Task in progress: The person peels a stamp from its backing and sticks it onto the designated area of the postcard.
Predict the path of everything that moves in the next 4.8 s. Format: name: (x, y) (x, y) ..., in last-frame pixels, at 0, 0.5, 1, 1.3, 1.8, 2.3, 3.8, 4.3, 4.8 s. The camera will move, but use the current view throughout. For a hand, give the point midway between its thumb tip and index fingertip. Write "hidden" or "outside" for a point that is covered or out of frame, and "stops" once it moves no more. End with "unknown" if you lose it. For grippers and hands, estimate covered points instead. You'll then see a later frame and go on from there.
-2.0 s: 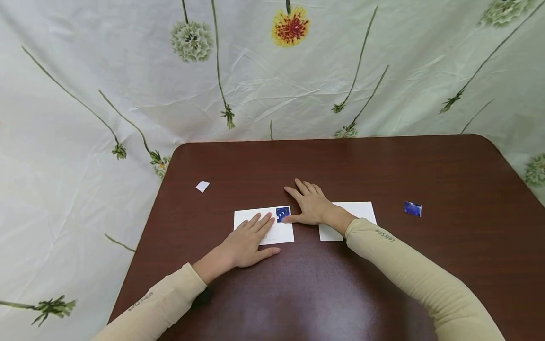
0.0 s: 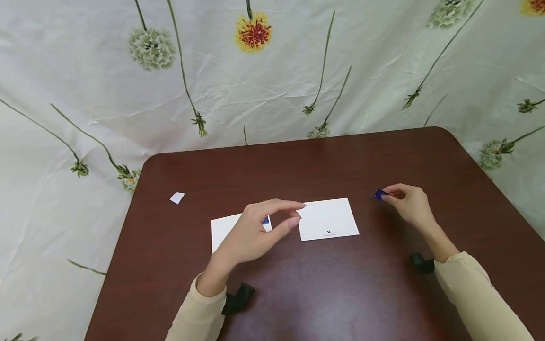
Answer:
blue postage stamp: (381, 194) (330, 203) (293, 196) (286, 194) (286, 194) (288, 193) (291, 203) (300, 189) (299, 190)
small white backing paper: hidden (329, 203) (293, 198) (287, 195) (286, 195) (288, 195) (287, 203) (255, 186) (188, 197)
left hand: (290, 215) (303, 220) (283, 209) (279, 204) (279, 204) (278, 204) (276, 213) (242, 189) (173, 194)
right hand: (371, 194) (321, 208) (289, 202) (282, 199) (281, 197) (285, 193) (285, 206) (295, 188) (297, 190)

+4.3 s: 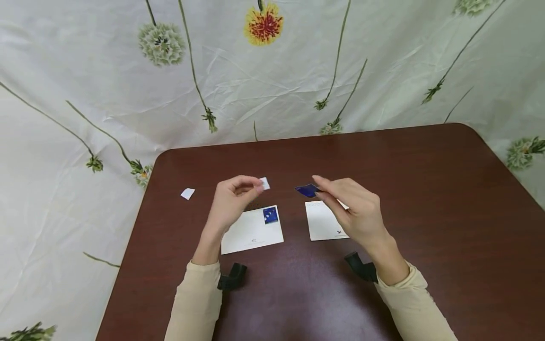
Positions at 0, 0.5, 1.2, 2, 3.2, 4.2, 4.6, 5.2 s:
blue postage stamp: (309, 190) (309, 192) (341, 172) (359, 166) (354, 200) (352, 205) stops
small white backing paper: (264, 184) (198, 192) (198, 195) stops
left hand: (251, 186) (184, 189) (225, 167) (328, 234) unknown
right hand: (304, 189) (307, 190) (338, 172) (352, 165) (344, 195) stops

